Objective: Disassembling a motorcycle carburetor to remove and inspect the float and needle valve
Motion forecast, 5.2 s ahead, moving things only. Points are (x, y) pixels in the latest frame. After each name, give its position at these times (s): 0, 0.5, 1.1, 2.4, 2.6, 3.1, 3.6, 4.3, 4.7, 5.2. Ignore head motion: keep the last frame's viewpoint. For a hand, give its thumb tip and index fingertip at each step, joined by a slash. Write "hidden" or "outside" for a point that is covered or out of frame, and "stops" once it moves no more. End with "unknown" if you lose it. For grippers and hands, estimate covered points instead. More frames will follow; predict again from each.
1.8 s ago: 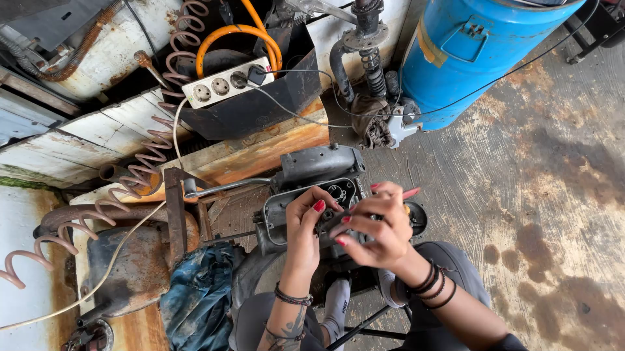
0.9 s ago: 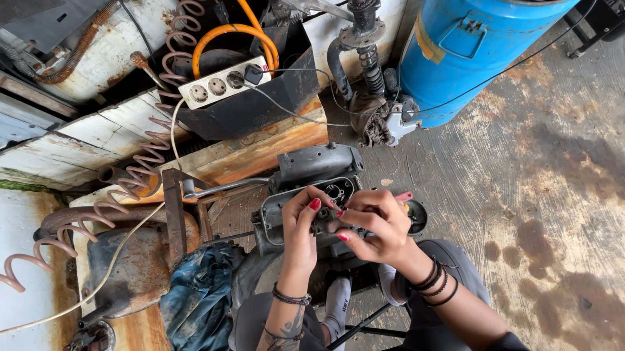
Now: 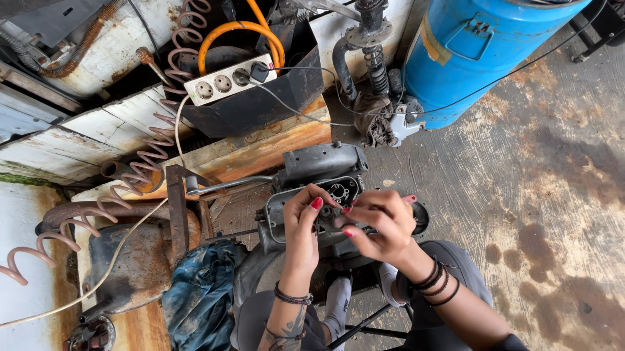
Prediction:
grey carburetor cover with orange float: (328, 216) (329, 215) (330, 215) (328, 215) (329, 215) (326, 216) (327, 216) (331, 215) (317, 189) (327, 186)
small brush with pink-red handle: (373, 212) (374, 209) (373, 218) (374, 216) (371, 222) (368, 224) (370, 223) (377, 211) (376, 186) (362, 192)
left hand: (320, 196)/(331, 206) (323, 195)/(334, 205) (325, 196)/(336, 206) (319, 197)/(330, 205) (323, 198)/(335, 207) (321, 196)/(334, 206) (321, 196)/(334, 205) (325, 194)/(336, 204) (283, 186)/(324, 171) (321, 199)/(325, 172)
right hand: (345, 227)/(347, 213) (347, 223)/(350, 208) (339, 235)/(345, 221) (338, 231)/(347, 218) (336, 239)/(344, 226) (333, 240)/(339, 230) (334, 238)/(341, 227) (345, 219)/(351, 209) (367, 181)/(374, 177) (349, 186)/(351, 180)

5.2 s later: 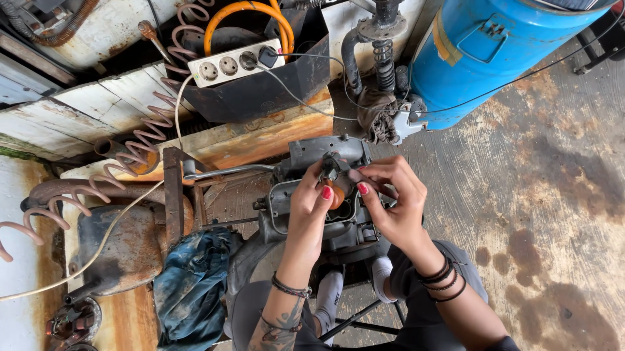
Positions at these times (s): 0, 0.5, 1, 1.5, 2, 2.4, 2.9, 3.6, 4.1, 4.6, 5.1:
grey carburetor cover with orange float: (334, 178) (337, 185) (341, 190) (329, 186) (325, 185) (327, 188) (334, 193) (335, 192) (336, 193) (345, 198) (344, 199)
small brush with pink-red handle: (373, 186) (368, 206) (375, 209) (362, 195) (357, 200) (357, 203) (378, 199) (381, 224) (380, 220) (374, 195) (372, 191)
left hand: (327, 191)/(331, 165) (336, 202)/(336, 168) (346, 215)/(338, 176) (340, 204)/(327, 169) (335, 203)/(323, 169) (333, 205)/(326, 174) (334, 212)/(333, 178) (340, 212)/(336, 175) (343, 214)/(338, 173) (350, 224)/(345, 179) (351, 227)/(346, 183)
right hand: (360, 180)/(362, 174) (360, 184)/(357, 178) (363, 184)/(361, 181) (354, 194)/(358, 188) (347, 200)/(353, 191) (347, 204)/(354, 195) (366, 194)/(373, 185) (357, 206)/(361, 199) (360, 200)/(362, 194) (369, 191)/(368, 186) (367, 188)/(366, 180)

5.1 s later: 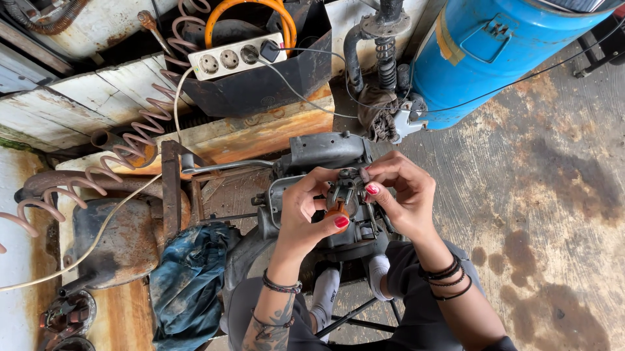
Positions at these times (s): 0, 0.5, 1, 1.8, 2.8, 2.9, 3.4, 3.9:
small brush with pink-red handle: (371, 186) (375, 180) (378, 172) (379, 173) (374, 176) (374, 176) (370, 181) (367, 197)
left hand: (350, 222)/(345, 178) (360, 228)/(354, 182) (357, 221)/(343, 160) (360, 223)/(352, 168) (354, 215)/(347, 165) (352, 213)/(347, 165) (353, 213)/(345, 163) (340, 205)/(330, 159)
right hand: (366, 183)/(366, 175) (374, 174)/(371, 167) (382, 171)/(382, 163) (380, 173)/(381, 164) (375, 175)/(377, 166) (375, 176)/(376, 167) (369, 179)/(370, 171) (361, 185)/(362, 179)

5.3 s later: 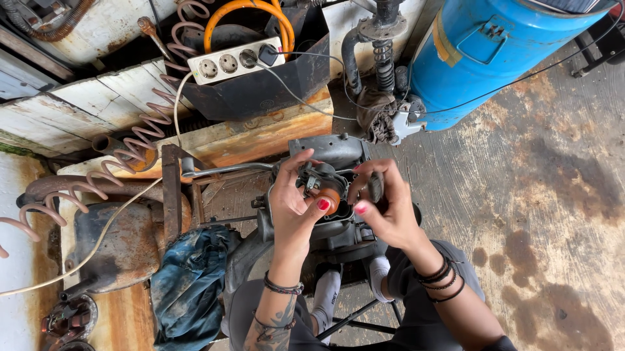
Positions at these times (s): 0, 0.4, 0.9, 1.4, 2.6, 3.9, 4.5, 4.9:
grey carburetor cover with orange float: (322, 186) (327, 188) (329, 188) (329, 190) (326, 197) (334, 194) (338, 204) (334, 209)
small brush with pink-red handle: (375, 187) (370, 194) (370, 195) (370, 198) hidden (381, 210) (387, 209) (382, 200)
left hand: (328, 197)/(310, 153) (335, 198)/(318, 158) (334, 200)/(322, 160) (331, 200)/(324, 161) (329, 186)/(325, 173) (340, 206)/(345, 178) (335, 192)/(349, 187) (341, 198)/(352, 195)
right hand: (355, 202)/(357, 170) (329, 207)/(343, 165) (333, 205)/(342, 174) (338, 203)/(340, 177) (340, 197)/(344, 188) (352, 199)/(351, 192) (401, 209)/(384, 196) (358, 224)/(369, 201)

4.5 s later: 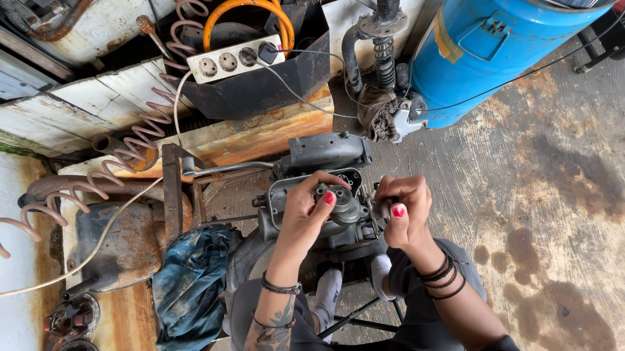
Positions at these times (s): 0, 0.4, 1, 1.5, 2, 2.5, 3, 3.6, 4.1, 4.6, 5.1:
grey carburetor cover with orange float: (339, 203) (335, 208) (339, 206) (339, 209) (329, 207) (335, 206) (317, 212) (322, 208) (326, 205) (327, 211) (327, 210)
small brush with pink-red handle: (388, 208) (383, 199) (384, 199) (377, 204) (364, 199) (369, 205) (351, 210) (367, 191) (373, 184) (370, 192) (364, 197)
left hand: (335, 191)/(349, 186) (342, 197)/(353, 194) (343, 197)/(352, 199) (326, 185)/(346, 202) (318, 179)/(339, 197) (326, 177)/(343, 199) (308, 187)/(327, 202) (301, 182)/(323, 200) (306, 178)/(330, 198) (309, 186)/(331, 204) (312, 182)/(335, 201)
right hand: (402, 208)/(385, 194) (359, 223)/(370, 199) (356, 232)/(372, 210) (349, 235)/(365, 214) (342, 227)/(356, 208) (334, 238)/(352, 220) (316, 238)/(334, 229) (335, 212)/(350, 207) (346, 192)/(356, 196) (343, 196)/(353, 205) (335, 207)/(344, 216)

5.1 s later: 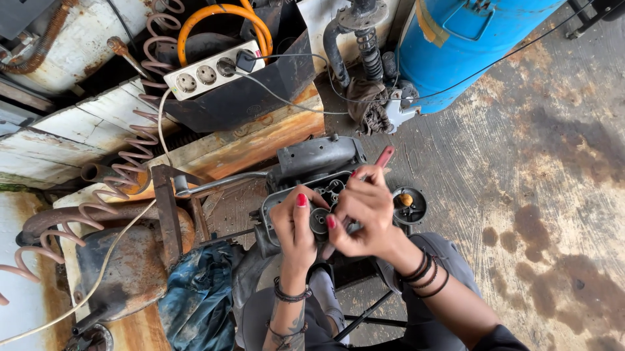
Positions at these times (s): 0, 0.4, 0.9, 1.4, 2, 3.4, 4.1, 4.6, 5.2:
small brush with pink-red handle: (356, 203) (360, 195) (367, 184) (372, 183) (362, 202) (374, 188) (372, 187) (372, 186) (369, 191)
left hand: (300, 194)/(327, 209) (303, 195)/(326, 210) (315, 194)/(334, 209) (307, 194)/(332, 207) (303, 191)/(328, 206) (307, 195)/(327, 208) (308, 194)/(328, 209) (314, 196)/(331, 212) (304, 193)/(326, 212)
right hand: (327, 218)/(339, 224) (333, 206)/(345, 214) (347, 178)/(354, 193) (346, 181)/(358, 195) (332, 206)/(348, 218) (344, 186)/(359, 201) (343, 179)/(358, 199) (344, 178)/(360, 199) (336, 193)/(355, 210)

